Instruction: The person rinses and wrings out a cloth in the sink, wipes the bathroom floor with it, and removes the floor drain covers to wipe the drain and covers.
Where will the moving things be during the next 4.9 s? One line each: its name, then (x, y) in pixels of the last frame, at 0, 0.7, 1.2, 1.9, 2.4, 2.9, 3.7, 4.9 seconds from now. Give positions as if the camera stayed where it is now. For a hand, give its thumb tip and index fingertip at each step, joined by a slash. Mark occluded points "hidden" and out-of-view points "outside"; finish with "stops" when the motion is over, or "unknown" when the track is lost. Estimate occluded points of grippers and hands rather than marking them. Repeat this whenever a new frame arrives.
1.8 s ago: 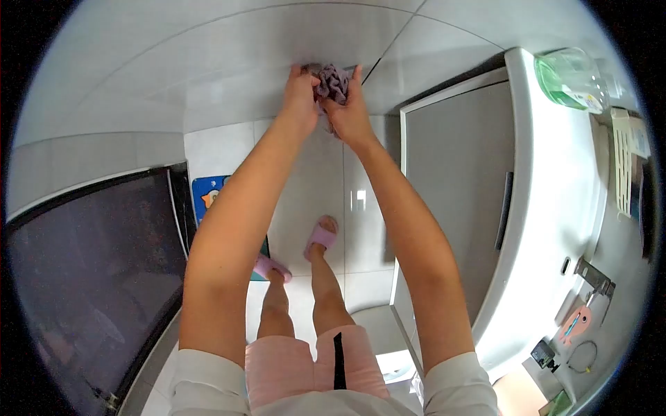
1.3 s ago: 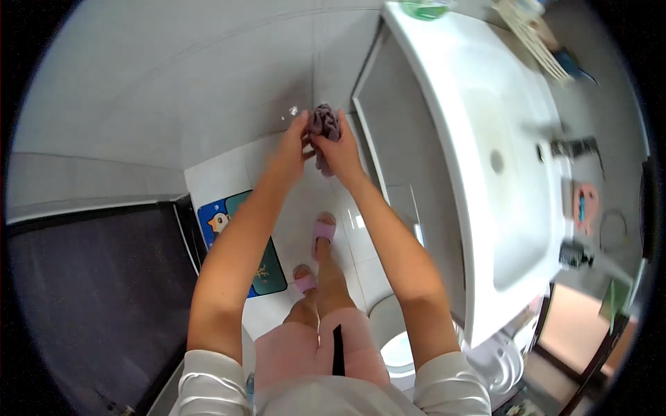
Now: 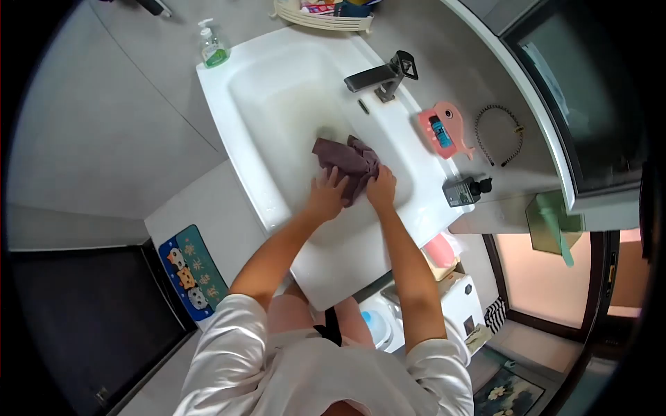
purple cloth: (349, 162) (323, 149) (328, 159) (314, 163) (324, 161) (320, 118) (322, 153) (320, 151)
left hand: (345, 202)/(346, 177) (292, 125)/(293, 126) (325, 176)/(314, 153) (314, 136)/(324, 139) (301, 153)/(293, 149) (284, 119)/(284, 116) (288, 145)/(284, 146) (316, 170)/(314, 151)
right hand: (374, 176)/(379, 165) (337, 130)/(345, 131) (327, 158)/(330, 141) (313, 130)/(314, 138) (336, 148)/(338, 142) (360, 120)/(362, 115) (346, 161)/(350, 159) (328, 166)/(328, 148)

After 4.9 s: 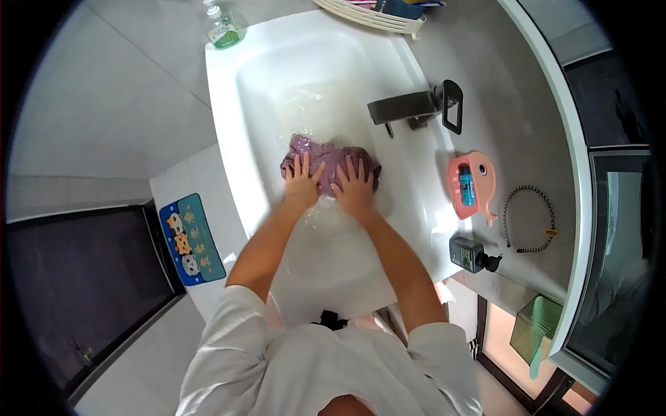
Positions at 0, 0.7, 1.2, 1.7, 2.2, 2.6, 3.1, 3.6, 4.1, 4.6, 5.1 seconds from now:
purple cloth: (330, 166) (327, 182) (320, 169) (337, 179) (331, 174) (330, 166) (317, 181) (335, 175) (334, 179) (330, 191) (338, 168)
left hand: (321, 186)/(323, 164) (323, 164)/(333, 169) (312, 161)/(303, 154) (319, 163)/(326, 170) (294, 163)/(292, 157) (307, 191)/(305, 169) (312, 156)/(332, 171) (308, 161)/(305, 165) (306, 189)/(307, 189) (324, 172)/(336, 172) (313, 196)/(308, 194)
right hand: (335, 186)/(338, 166) (335, 147)/(339, 152) (316, 171)/(323, 160) (351, 151)/(358, 148) (365, 168)/(366, 161) (354, 169)/(359, 151) (300, 187)/(308, 184) (359, 167)/(367, 157) (350, 176)/(353, 168) (321, 161)/(327, 161) (354, 174)/(357, 167)

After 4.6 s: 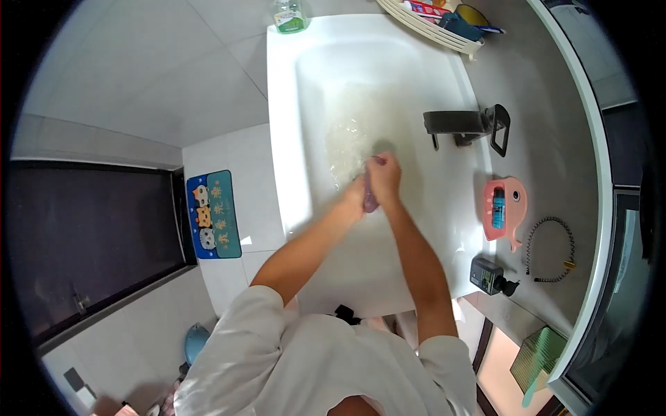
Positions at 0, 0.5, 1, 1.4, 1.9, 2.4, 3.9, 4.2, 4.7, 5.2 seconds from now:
purple cloth: (370, 189) (380, 170) (349, 186) (375, 176) (356, 181) (374, 180) (364, 181) (354, 189) (370, 168) (372, 196)
left hand: (369, 170)/(380, 173) (351, 192)/(346, 189) (360, 163)/(365, 171) (352, 159)/(357, 165) (358, 163)/(371, 170) (364, 169)/(375, 173) (358, 170)/(366, 180) (353, 169)/(366, 176) (359, 183)/(350, 188) (363, 173)/(371, 185)
right hand: (367, 159)/(372, 160) (394, 179)/(398, 172) (331, 191)/(338, 186) (396, 153)/(398, 156) (348, 197)/(356, 187) (381, 151)/(385, 154) (372, 173)/(376, 167) (361, 161)/(363, 166) (382, 187)/(383, 181) (382, 189)/(385, 181)

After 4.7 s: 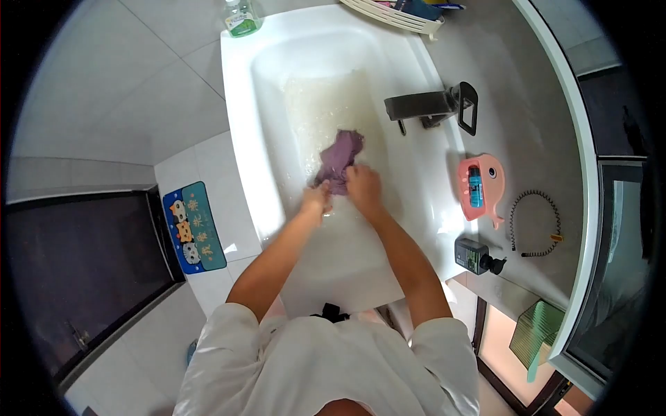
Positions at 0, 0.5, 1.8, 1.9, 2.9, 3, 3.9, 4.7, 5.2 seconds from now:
purple cloth: (338, 162) (343, 190) (348, 195) (327, 197) (161, 246) (164, 236) (211, 190) (216, 181) (232, 191)
left hand: (329, 178)/(321, 184) (331, 169)/(341, 179) (347, 206)/(334, 196) (331, 215)/(315, 198) (155, 244)/(166, 242) (161, 233)/(170, 233) (204, 185)/(207, 185) (201, 192)/(203, 193) (219, 208)/(218, 209)
right hand: (353, 179)/(353, 173) (351, 183)/(353, 174) (344, 167)/(342, 167) (320, 171)/(320, 170) (158, 234)/(159, 238) (166, 227)/(167, 231) (212, 186)/(214, 186) (240, 176)/(241, 176) (254, 194)/(257, 192)

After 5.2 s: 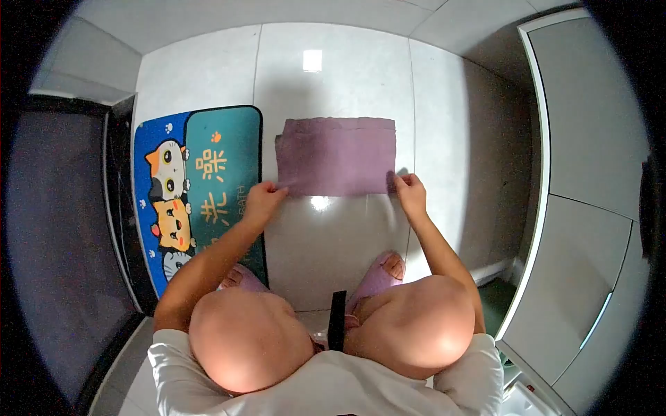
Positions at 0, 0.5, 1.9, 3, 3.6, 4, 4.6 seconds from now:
purple cloth: (336, 157) (301, 154) (402, 107) (329, 99) (245, 45) (178, 91) (209, 40)
left hand: (285, 189)/(278, 191) (265, 180)/(261, 177) (351, 143)/(338, 101) (230, 132)/(228, 123) (168, 142)/(158, 139) stops
right hand: (394, 181)/(399, 179) (306, 158)/(315, 151) (389, 117)/(389, 97) (319, 123)/(309, 102) (228, 43)/(243, 26) (177, 106)/(175, 87) (205, 50)/(201, 37)

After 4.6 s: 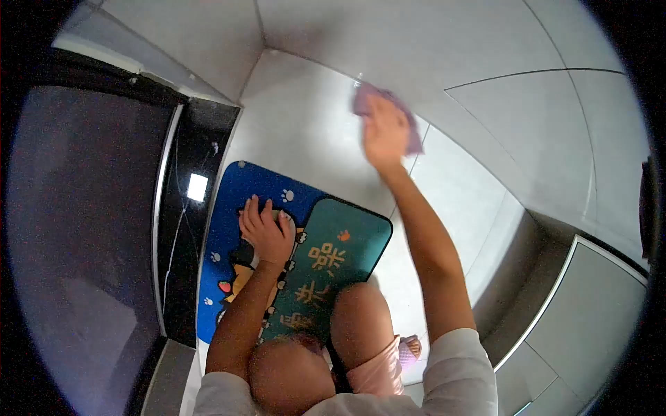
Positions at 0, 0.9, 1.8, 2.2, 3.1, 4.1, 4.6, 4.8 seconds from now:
purple cloth: (386, 118) (369, 184) (312, 159) (314, 158) (213, 126) (212, 122) (199, 161) (212, 125)
left hand: (280, 212)/(268, 201) (282, 212)/(269, 200) (282, 213)/(269, 200) (282, 213)/(268, 200) (277, 216)/(262, 200) (256, 223)/(248, 205) stops
right hand: (370, 120)/(373, 98) (358, 205)/(348, 185) (267, 127)/(271, 119) (243, 157)/(245, 142) (201, 134)/(198, 111) (206, 125)/(190, 106) (194, 173)/(180, 158) (207, 134)/(195, 122)

